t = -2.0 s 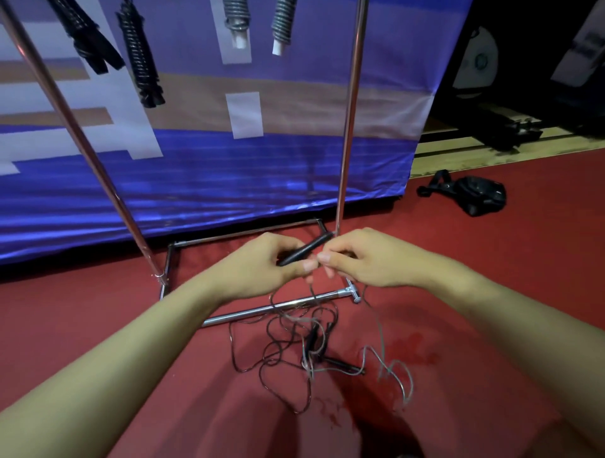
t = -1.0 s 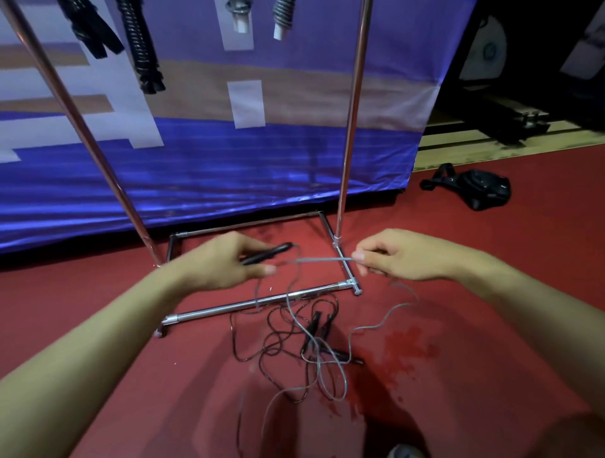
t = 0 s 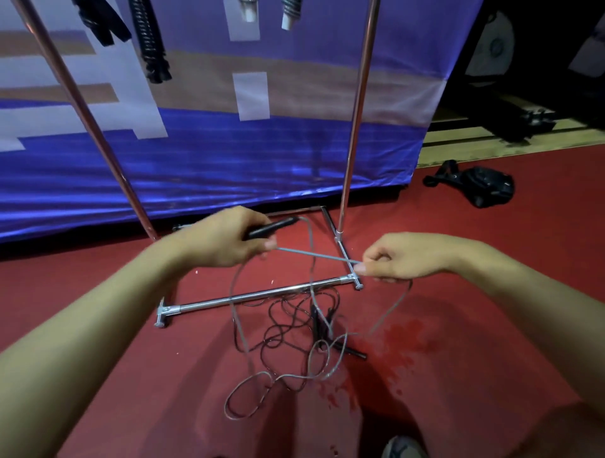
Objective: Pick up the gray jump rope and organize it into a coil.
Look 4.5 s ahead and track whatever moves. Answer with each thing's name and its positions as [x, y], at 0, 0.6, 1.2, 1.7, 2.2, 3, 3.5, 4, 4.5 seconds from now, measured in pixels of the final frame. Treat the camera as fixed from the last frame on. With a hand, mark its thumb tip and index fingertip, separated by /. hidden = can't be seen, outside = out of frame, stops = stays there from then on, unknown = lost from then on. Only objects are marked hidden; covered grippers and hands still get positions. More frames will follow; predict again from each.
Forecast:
gray jump rope with black handles: [272, 229] [304, 235] [303, 233] [249, 226] [299, 225] [287, 205] [326, 235] [320, 213] [329, 197]
left hand: [274, 244]/[267, 249] [318, 247]/[304, 259] [312, 245]/[313, 249] [253, 241]/[247, 247] [307, 239]/[299, 249] [293, 216]/[290, 224] [335, 242]/[327, 253] [334, 217]/[329, 232] [348, 203]/[349, 203]
right hand: [350, 266]/[382, 279] [324, 243]/[342, 264] [321, 246]/[339, 268] [346, 262]/[377, 280] [316, 238]/[342, 263] [344, 192]/[329, 215] [358, 178]/[347, 202] [367, 175]/[367, 200] [359, 200]/[351, 203]

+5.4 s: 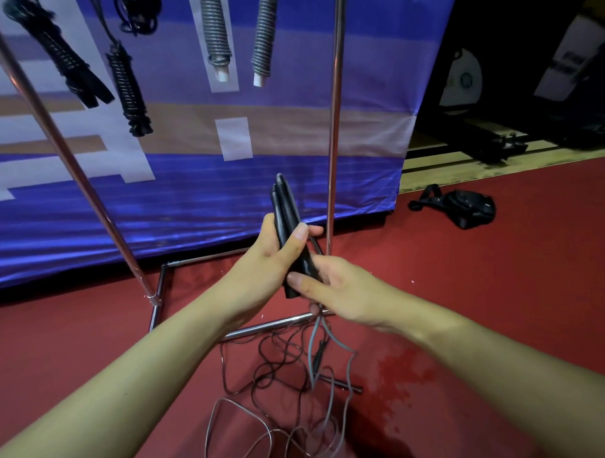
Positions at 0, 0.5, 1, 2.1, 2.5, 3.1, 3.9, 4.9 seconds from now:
gray jump rope with black handles: [288, 227] [318, 315] [315, 301] [284, 293] [286, 283] [290, 289] [285, 287] [286, 316]
left hand: [307, 225]/[308, 227] [319, 340]/[299, 306] [317, 327]/[286, 318] [288, 312]/[272, 315] [296, 301]/[284, 309] [304, 303]/[283, 309] [298, 306]/[270, 311] [308, 335]/[271, 340]
right hand: [284, 278]/[287, 287] [330, 331]/[345, 335] [336, 305]/[326, 301] [306, 273]/[317, 291] [304, 252]/[302, 263] [312, 262]/[327, 275] [305, 272]/[315, 282] [293, 305]/[304, 299]

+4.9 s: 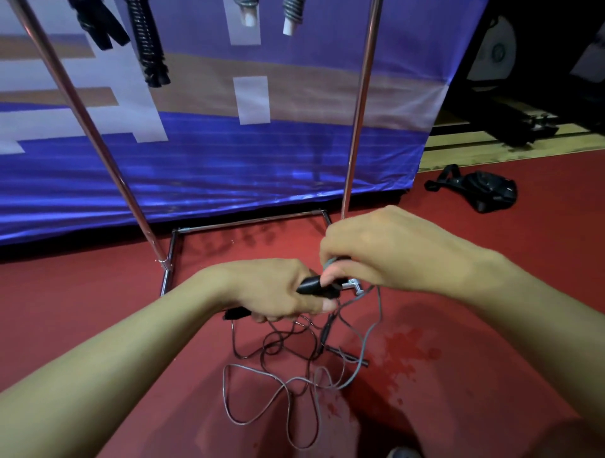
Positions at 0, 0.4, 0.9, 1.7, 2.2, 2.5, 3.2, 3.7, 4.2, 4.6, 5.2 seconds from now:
gray jump rope with black handles: [314, 286] [319, 251] [295, 231] [301, 299] [317, 290] [301, 252] [310, 219] [324, 225] [324, 221] [314, 209] [306, 202]
left hand: [334, 307]/[297, 309] [331, 276]/[294, 276] [303, 253]/[302, 239] [306, 327]/[295, 315] [318, 318]/[286, 319] [309, 279]/[283, 278] [330, 244]/[320, 215] [329, 258]/[337, 199] [324, 248]/[332, 182] [318, 227]/[327, 218] [310, 219]/[313, 192]
right hand: [323, 275]/[334, 270] [329, 254]/[335, 266] [321, 252]/[329, 261] [308, 278]/[325, 275] [313, 259]/[325, 282] [313, 262]/[312, 279] [324, 224]/[325, 241] [314, 226]/[312, 241] [312, 223]/[316, 223] [334, 204]/[332, 227] [347, 213]/[345, 223]

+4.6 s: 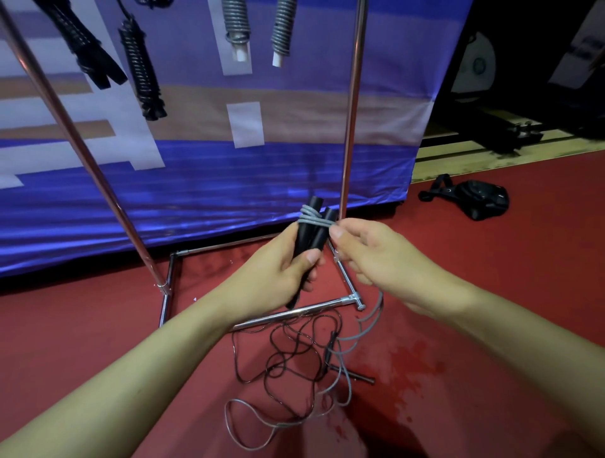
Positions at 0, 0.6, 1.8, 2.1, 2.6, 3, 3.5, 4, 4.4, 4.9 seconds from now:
gray jump rope with black handles: [311, 233] [303, 226] [324, 253] [313, 265] [304, 286] [308, 280] [307, 285] [305, 283] [305, 267] [317, 244]
left hand: [316, 250]/[324, 242] [307, 242]/[310, 216] [317, 251]/[312, 210] [327, 274]/[309, 251] [326, 300]/[296, 296] [318, 283]/[302, 288] [320, 266]/[342, 278] [317, 252]/[331, 270] [316, 236]/[329, 262] [318, 248]/[331, 258]
right hand: [331, 227]/[329, 249] [343, 235]/[342, 245] [332, 234]/[318, 247] [322, 256]/[320, 265] [305, 286]/[324, 291] [318, 263]/[322, 283] [316, 253]/[312, 265] [308, 259]/[310, 274] [303, 257]/[315, 266] [319, 282]/[322, 296]

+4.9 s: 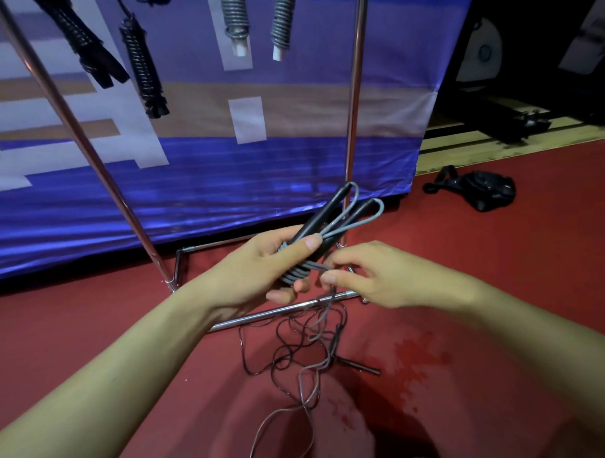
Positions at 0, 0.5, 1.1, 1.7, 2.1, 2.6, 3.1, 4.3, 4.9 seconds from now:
gray jump rope with black handles: [320, 236] [341, 313] [321, 294] [312, 265] [319, 251] [324, 235] [310, 236] [341, 289] [340, 301]
left hand: [321, 240]/[333, 250] [332, 344]/[338, 300] [320, 312]/[314, 294] [313, 299]/[312, 266] [323, 240]/[311, 272] [320, 226]/[316, 270] [312, 247]/[312, 258] [329, 317]/[333, 317] [340, 322]/[329, 323]
right hand: [323, 274]/[325, 288] [349, 301]/[352, 303] [316, 271]/[336, 278] [311, 286]/[326, 310] [305, 298]/[320, 324] [316, 258]/[310, 275] [324, 252]/[331, 265] [350, 264]/[333, 264] [335, 236]/[326, 239]

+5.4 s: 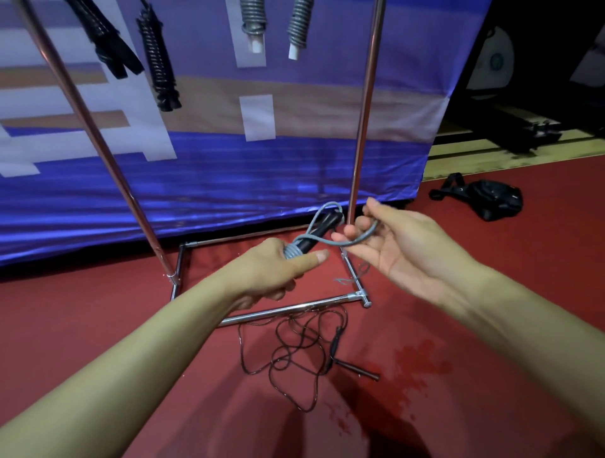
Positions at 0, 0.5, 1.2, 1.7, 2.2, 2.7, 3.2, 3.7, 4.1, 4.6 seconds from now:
gray jump rope with black handles: [308, 240] [284, 208] [319, 203] [347, 287] [346, 300] [339, 277] [324, 241] [286, 208] [313, 209] [297, 214]
left hand: [331, 254]/[299, 266] [275, 200]/[273, 232] [323, 214]/[314, 232] [342, 313]/[332, 304] [341, 319]/[335, 303] [347, 292]/[335, 293] [330, 244]/[316, 259] [296, 214]/[276, 215] [322, 225]/[308, 204] [311, 224]/[303, 224]
right hand: [362, 205]/[363, 213] [344, 245]/[324, 245] [337, 235]/[331, 233] [341, 245]/[338, 238] [342, 220]/[337, 224] [350, 196]/[343, 207] [367, 189]/[360, 197] [372, 228]/[362, 241] [337, 218]/[319, 235] [321, 250]/[323, 271]

